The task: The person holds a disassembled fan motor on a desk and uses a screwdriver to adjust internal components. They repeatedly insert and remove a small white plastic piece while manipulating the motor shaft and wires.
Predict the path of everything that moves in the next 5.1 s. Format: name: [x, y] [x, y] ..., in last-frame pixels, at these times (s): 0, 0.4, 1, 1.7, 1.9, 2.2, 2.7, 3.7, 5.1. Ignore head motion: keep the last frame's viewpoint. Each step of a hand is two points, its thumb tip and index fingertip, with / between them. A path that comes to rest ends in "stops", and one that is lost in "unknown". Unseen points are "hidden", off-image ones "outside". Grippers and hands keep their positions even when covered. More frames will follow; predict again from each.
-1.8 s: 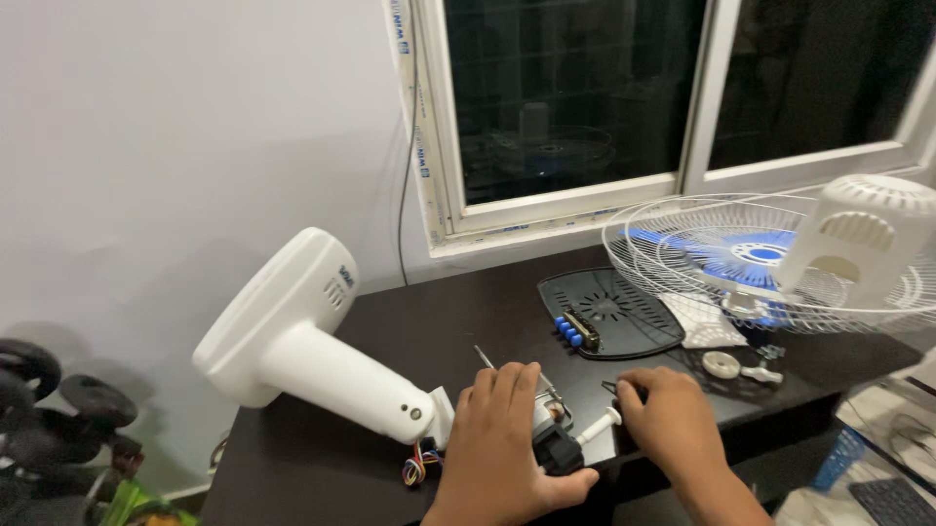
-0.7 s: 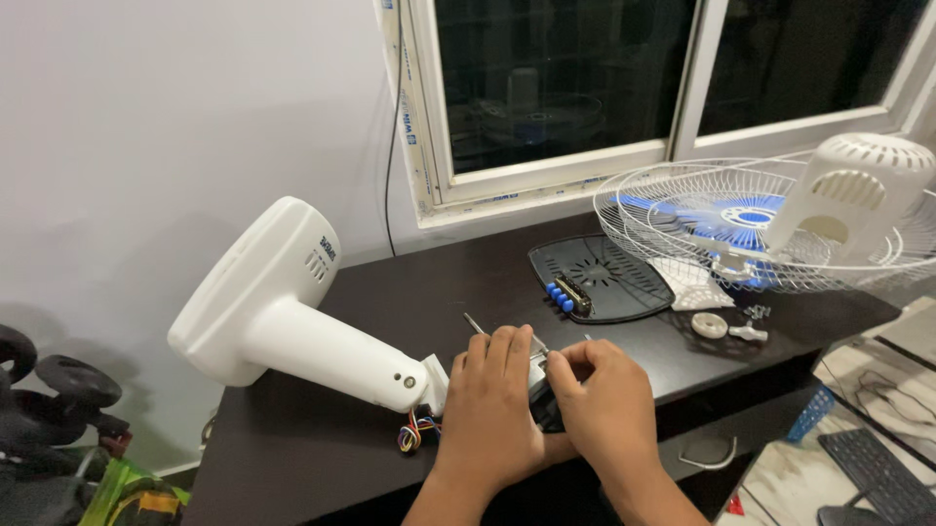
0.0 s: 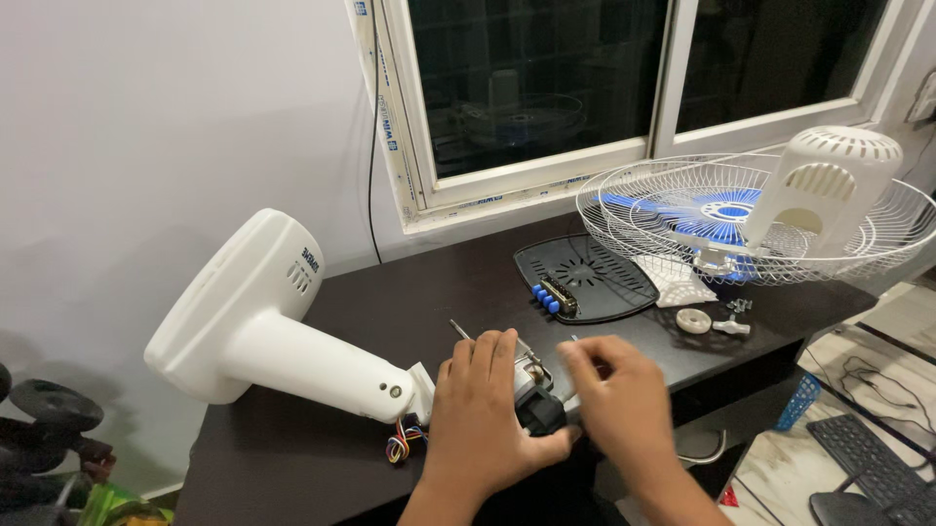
white fan stand with attached motor: [310, 359] [307, 378] [332, 335] [342, 363] [352, 384] [344, 403] [334, 427] [360, 393] [350, 378]
small screwdriver: [595, 361] [607, 367] [621, 356] [629, 366] [642, 379] [640, 382] [630, 401] [657, 417] [575, 363]
left hand: [569, 432]/[506, 336] [563, 443]/[499, 346] [549, 432]/[505, 334] [555, 439]/[510, 346] [569, 449]/[517, 361] [575, 459]/[517, 371] [582, 467]/[519, 381] [572, 447]/[524, 361] [578, 406]/[522, 335]
right hand: [568, 353]/[574, 355] [594, 366]/[605, 355] [619, 358]/[624, 356] [631, 365]/[638, 360] [645, 379]/[651, 376] [643, 385]/[643, 379] [635, 442]/[626, 399] [657, 421]/[660, 412] [585, 363]/[583, 357]

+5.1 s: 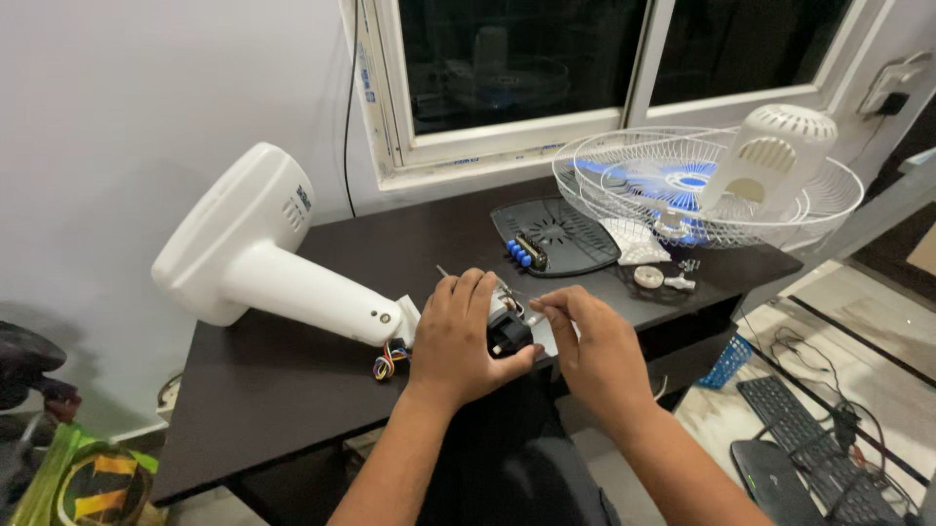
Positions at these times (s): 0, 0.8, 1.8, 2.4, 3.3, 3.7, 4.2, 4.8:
white fan stand with attached motor: [312, 292] [312, 286] [300, 296] stops
small screwdriver: [535, 305] [540, 344] [536, 350] [538, 349] [534, 346] [530, 348] [542, 340] [532, 339]
left hand: [533, 351]/[489, 276] [523, 373]/[497, 299] [508, 287]/[503, 307] [508, 288]/[501, 311] stops
right hand: [545, 306]/[545, 301] [541, 356]/[548, 354] [537, 355]/[538, 363] [542, 354]/[543, 361] [540, 351]/[538, 359] [531, 352]/[537, 358] [546, 348]/[552, 336] [545, 335]/[549, 345]

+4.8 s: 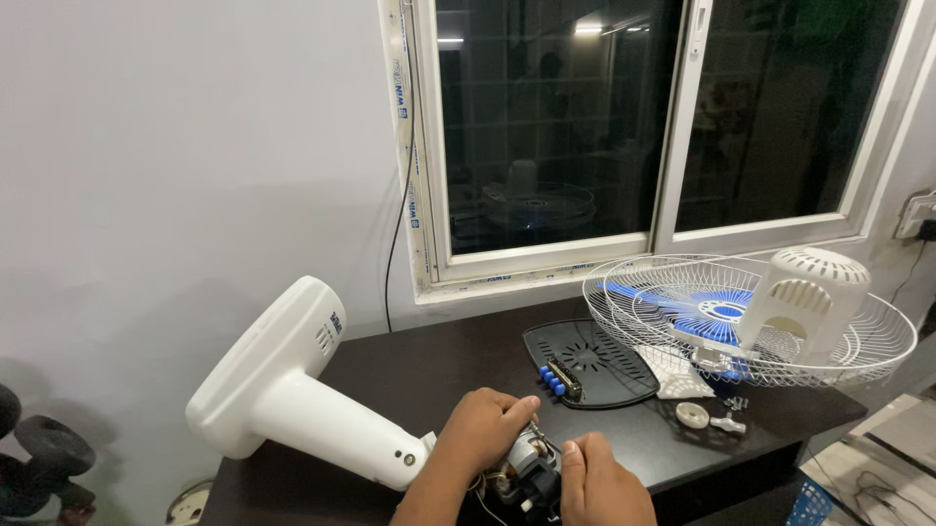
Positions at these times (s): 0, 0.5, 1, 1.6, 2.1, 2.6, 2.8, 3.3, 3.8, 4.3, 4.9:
small screwdriver: [559, 450] [559, 455] [558, 452] [560, 447] [556, 453] [566, 458] [569, 466] [564, 463] [555, 447] [553, 444] [542, 436]
left hand: [533, 402]/[527, 427] [535, 402]/[528, 424] [534, 401]/[527, 423] [531, 402]/[526, 422] [526, 395]/[525, 414] stops
right hand: [572, 446]/[577, 456] [569, 447]/[562, 458] [562, 451]/[564, 453] [573, 431]/[576, 457] [565, 444]/[566, 457] [559, 447]/[569, 459] [559, 449]/[565, 462] [556, 451]/[561, 466] [558, 454]/[564, 449] [565, 438]/[566, 446] [555, 431]/[559, 460]

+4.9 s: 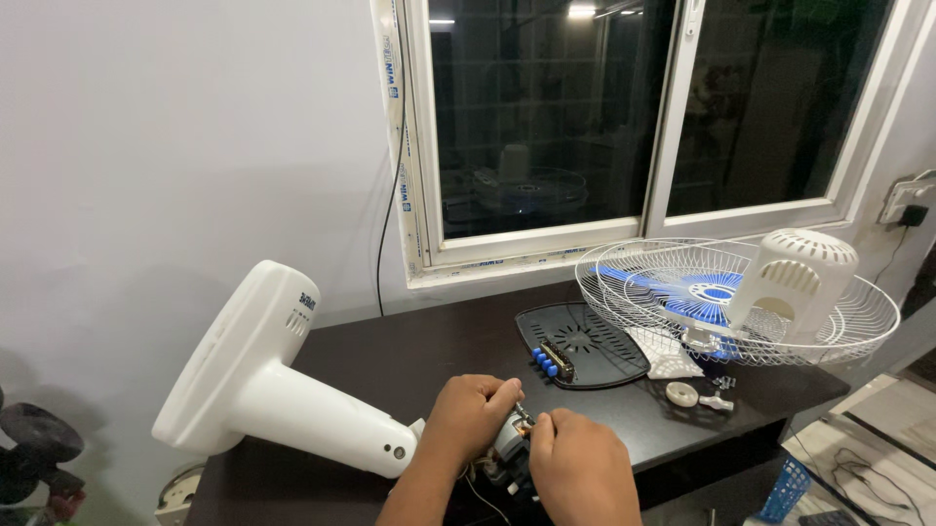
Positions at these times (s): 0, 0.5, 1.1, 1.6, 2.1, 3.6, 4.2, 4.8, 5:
right hand: [545, 416]/[550, 445] [541, 440]/[545, 426] [550, 422]/[556, 437] [540, 420]/[549, 428] [540, 425]/[544, 419] [540, 408]/[550, 427] [537, 405]/[546, 411] [534, 412]/[539, 410] [547, 410]/[544, 402]

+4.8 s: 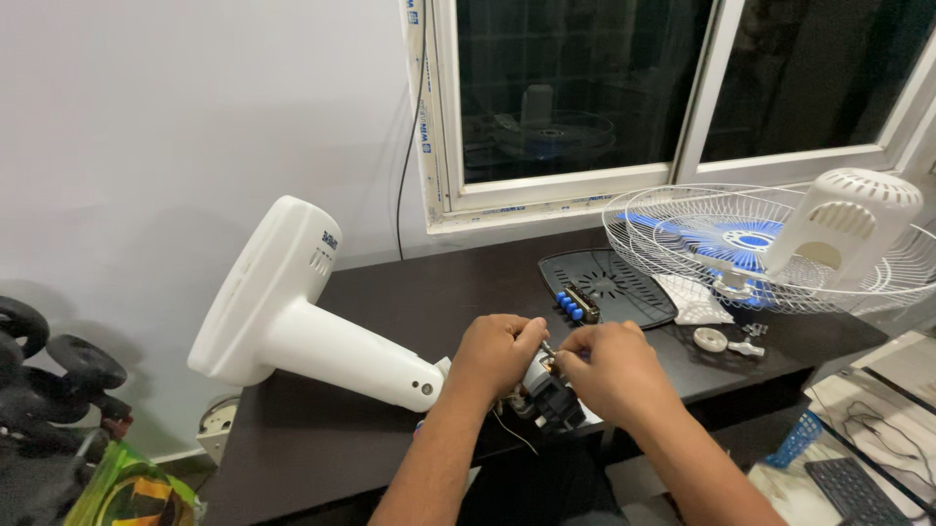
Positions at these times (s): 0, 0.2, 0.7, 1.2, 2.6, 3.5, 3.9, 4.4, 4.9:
small screwdriver: [559, 355] [563, 354] [611, 375] [584, 379] [572, 375] [572, 370] stops
right hand: [560, 359]/[565, 357] [574, 357]/[570, 349] [593, 374]/[600, 383] [583, 385]/[589, 378] [579, 384]/[591, 381] [584, 365]/[588, 378] [580, 371]/[588, 373] [587, 363]/[588, 383] [575, 375]/[580, 373]

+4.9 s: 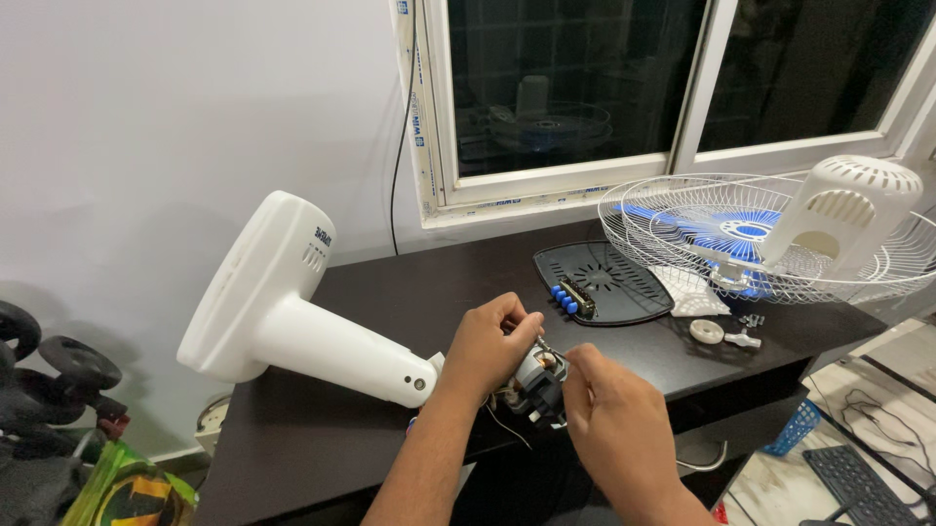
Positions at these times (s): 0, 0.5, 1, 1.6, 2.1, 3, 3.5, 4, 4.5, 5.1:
right hand: [569, 366]/[574, 364] [577, 349]/[578, 376] [572, 351]/[579, 379] [571, 367]/[574, 360] [573, 356]/[579, 370] [571, 371]/[571, 358] [569, 358]/[576, 367] [568, 366]/[579, 364] [562, 356]/[563, 349] [573, 346]/[575, 367]

